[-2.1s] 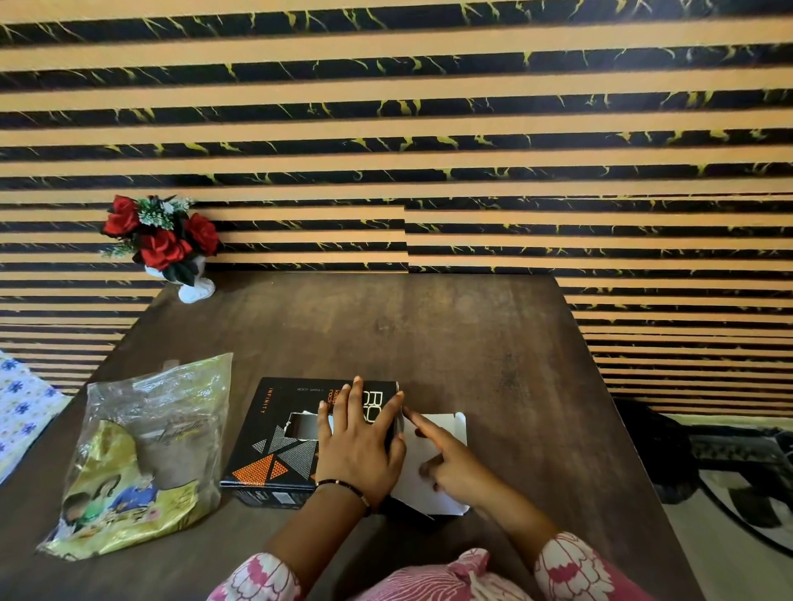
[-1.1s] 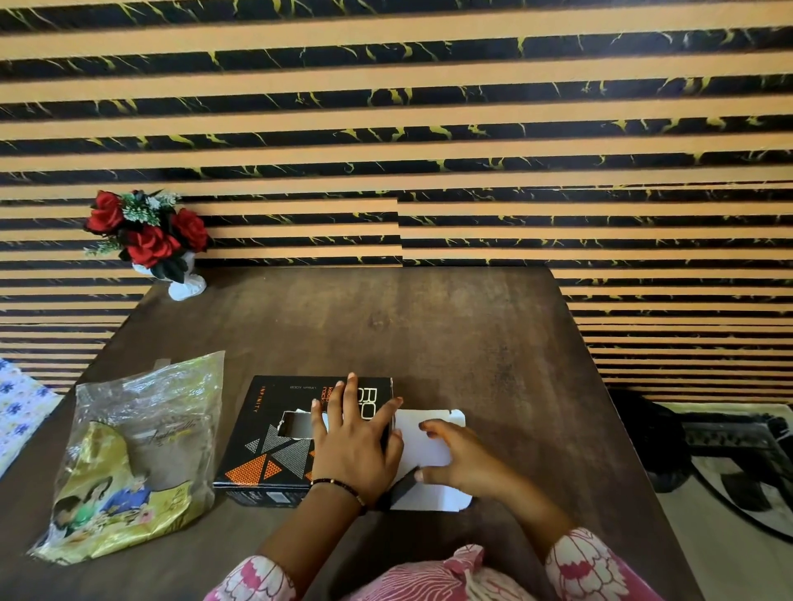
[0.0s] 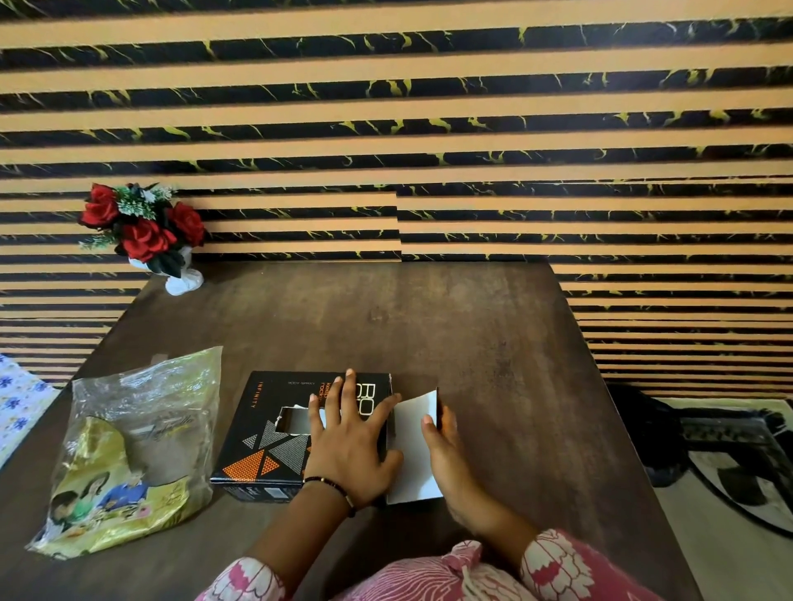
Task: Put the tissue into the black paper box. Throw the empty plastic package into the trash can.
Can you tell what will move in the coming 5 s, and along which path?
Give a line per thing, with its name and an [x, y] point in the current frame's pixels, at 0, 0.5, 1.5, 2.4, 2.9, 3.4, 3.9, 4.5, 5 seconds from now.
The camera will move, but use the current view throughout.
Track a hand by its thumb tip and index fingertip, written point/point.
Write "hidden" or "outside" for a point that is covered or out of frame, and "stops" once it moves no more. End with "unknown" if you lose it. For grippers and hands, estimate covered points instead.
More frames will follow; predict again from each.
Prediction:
black paper box: [305, 432] [305, 432] [306, 433] [325, 436] [336, 341] [350, 272] [342, 259] [343, 267] [343, 267]
clear and gold plastic package: [130, 452] [130, 452] [130, 452] [130, 452] [130, 452] [130, 452] [130, 452] [180, 456] [318, 429]
left hand: [394, 446]/[391, 393] [386, 419]/[375, 378] [377, 409]/[371, 371] [295, 433]/[294, 395] [313, 319]/[314, 290] [335, 252]/[330, 230] [325, 257]/[327, 235] [233, 440]/[195, 412] [323, 404]/[320, 383]
right hand: [424, 418]/[429, 394] [394, 416]/[411, 379] [378, 409]/[388, 381] [332, 437]/[352, 398] [340, 325]/[358, 305] [353, 251]/[363, 229] [341, 251]/[356, 235] [325, 459]/[340, 438] [374, 439]/[386, 406]

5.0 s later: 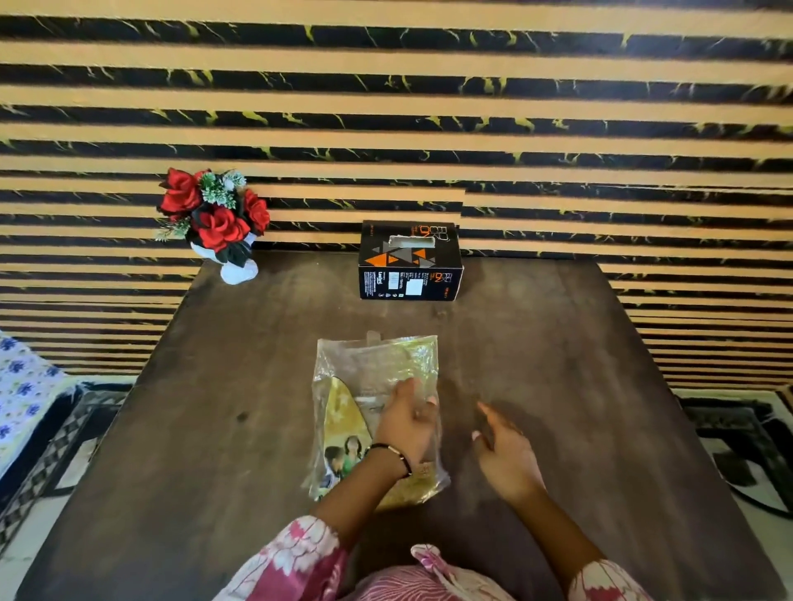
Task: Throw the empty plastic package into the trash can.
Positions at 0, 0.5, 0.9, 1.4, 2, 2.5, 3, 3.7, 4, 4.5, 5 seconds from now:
clear and gold plastic package: [377, 419] [375, 416] [408, 376] [415, 368] [406, 376] [421, 402] [410, 428] [545, 493] [678, 575] outside outside
left hand: [434, 400]/[419, 379] [369, 445]/[332, 412] [399, 445]/[375, 385] [378, 430]/[406, 399] [383, 421]/[400, 387] [378, 442]/[396, 440] [387, 443]/[392, 445] outside/[646, 555] outside outside outside
right hand: [475, 433]/[478, 401] [419, 463]/[414, 447] [412, 454]/[391, 427] [405, 423]/[422, 372] [399, 423]/[397, 409] [403, 432]/[400, 401] [399, 456]/[391, 448] outside/[661, 586] outside outside outside

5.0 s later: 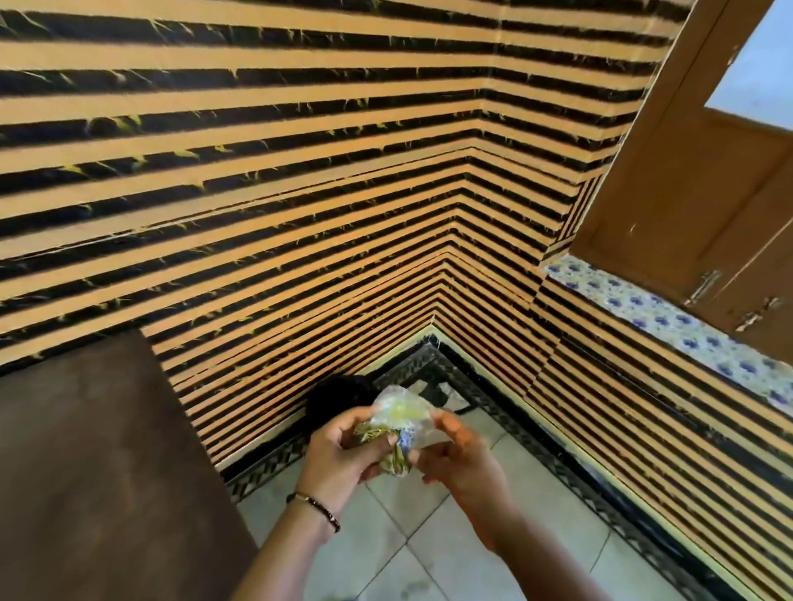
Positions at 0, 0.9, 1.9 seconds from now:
clear and gold plastic package: [396, 427] [426, 318] [377, 366]
left hand: [394, 445]/[387, 417] [440, 339]/[416, 323] [356, 394]/[341, 397]
right hand: [403, 456]/[405, 428] [440, 328]/[431, 319] [387, 360]/[382, 357]

